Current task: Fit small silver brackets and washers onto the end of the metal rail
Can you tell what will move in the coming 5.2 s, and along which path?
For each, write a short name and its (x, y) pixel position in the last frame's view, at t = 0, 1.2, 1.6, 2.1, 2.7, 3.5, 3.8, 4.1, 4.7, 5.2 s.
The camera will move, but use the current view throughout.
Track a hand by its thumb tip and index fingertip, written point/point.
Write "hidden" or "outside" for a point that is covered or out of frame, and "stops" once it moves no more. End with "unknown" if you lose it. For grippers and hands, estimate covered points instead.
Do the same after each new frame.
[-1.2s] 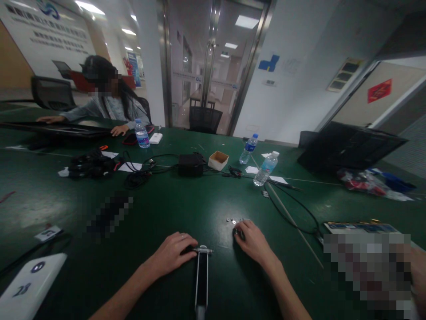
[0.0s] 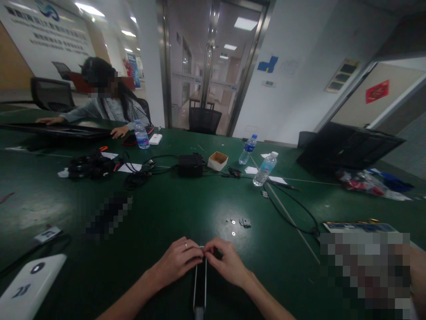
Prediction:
left hand: (201, 258)/(203, 258) (196, 263)/(202, 263) (193, 257)/(194, 259) (191, 251)/(193, 253) stops

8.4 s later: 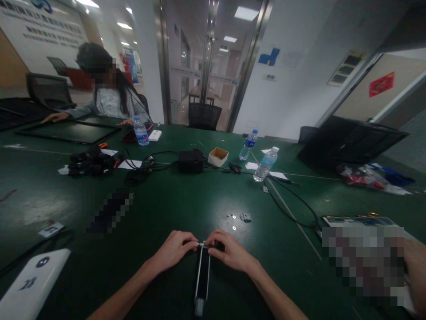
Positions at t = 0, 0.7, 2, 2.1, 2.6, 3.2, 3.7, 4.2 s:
small silver washer: (234, 228) (234, 228) (206, 242) (206, 242) (210, 243) (213, 247) (213, 248) (212, 242)
left hand: (198, 243)/(199, 250) (201, 246)/(203, 251) (204, 249)/(207, 249) (204, 248)/(206, 248) (198, 246)/(200, 245) (191, 249)/(194, 248) (194, 248)/(196, 248) (196, 243)/(200, 243)
right hand: (209, 251)/(205, 248) (208, 251)/(206, 248) (205, 245)/(205, 244) (206, 245)/(205, 243) (213, 242)/(211, 241) (218, 250)/(215, 252) (218, 250)/(215, 253) (218, 244)/(216, 246)

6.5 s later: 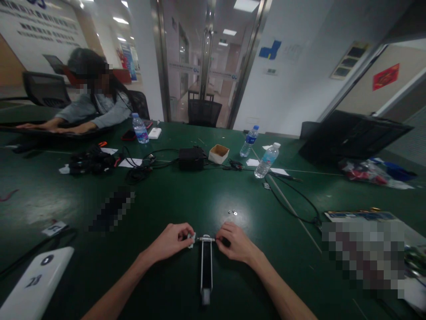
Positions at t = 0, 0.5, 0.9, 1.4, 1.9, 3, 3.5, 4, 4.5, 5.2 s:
small silver bracket: (267, 186) (267, 186) (267, 186) (265, 187) (253, 193) (248, 196) (247, 196) (217, 240) (216, 242) (217, 245)
right hand: (219, 240)/(218, 243) (219, 236)/(219, 238) (261, 195)/(265, 189) (264, 190)/(264, 185) (258, 202)/(253, 195) (243, 209)/(240, 206) (249, 201)/(247, 201) (220, 243)/(215, 240) stops

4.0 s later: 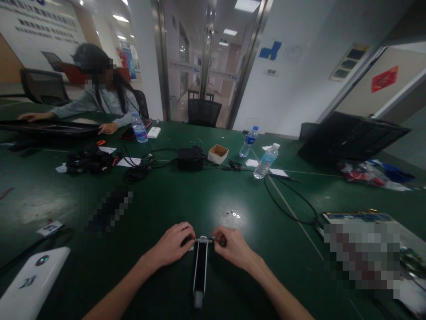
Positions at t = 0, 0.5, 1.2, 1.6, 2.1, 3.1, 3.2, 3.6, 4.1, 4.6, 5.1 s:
small silver washer: (234, 213) (234, 213) (234, 213) (235, 214) (235, 216) (215, 239) (215, 239) (213, 240) hidden hidden hidden
small silver washer: (238, 216) (238, 216) (238, 216) (238, 216) (238, 216) (238, 216) (238, 216) (238, 216) (240, 217) (235, 222) (202, 244)
left hand: (192, 241)/(195, 241) (192, 242)/(193, 242) (193, 243)/(195, 243) (195, 242)/(197, 241) (194, 242)/(197, 241) (193, 243)/(196, 241) (193, 243)/(196, 242) (194, 242)/(196, 241) (193, 243)/(196, 241) (193, 241)/(197, 238) (201, 249)/(202, 246)
right hand: (218, 244)/(213, 241) (214, 246)/(210, 241) (217, 244)/(210, 241) (230, 222)/(228, 219) (233, 215)/(232, 217) (218, 243)/(214, 242) (217, 243)/(214, 242) (217, 243)/(213, 240) (241, 218)/(238, 215) (238, 222)/(235, 221) (204, 245)/(202, 245)

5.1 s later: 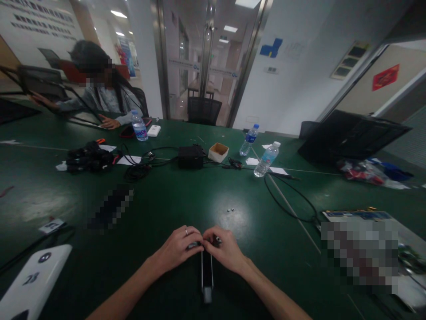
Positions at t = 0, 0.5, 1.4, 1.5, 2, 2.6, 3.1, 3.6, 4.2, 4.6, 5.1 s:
small metal nut: (232, 211) (232, 211) (233, 211) (233, 211) (228, 218) (216, 236) stops
left hand: (202, 246)/(203, 243) (197, 239)/(201, 236) stops
right hand: (205, 242)/(202, 242) (207, 243)/(203, 242) (236, 213)/(233, 208) (235, 213)/(232, 210) (230, 221)/(227, 220) (219, 237)/(217, 239) (221, 242)/(217, 239) (221, 241)/(217, 239) (220, 235)/(217, 236) (221, 241)/(218, 240) (219, 238)/(217, 241)

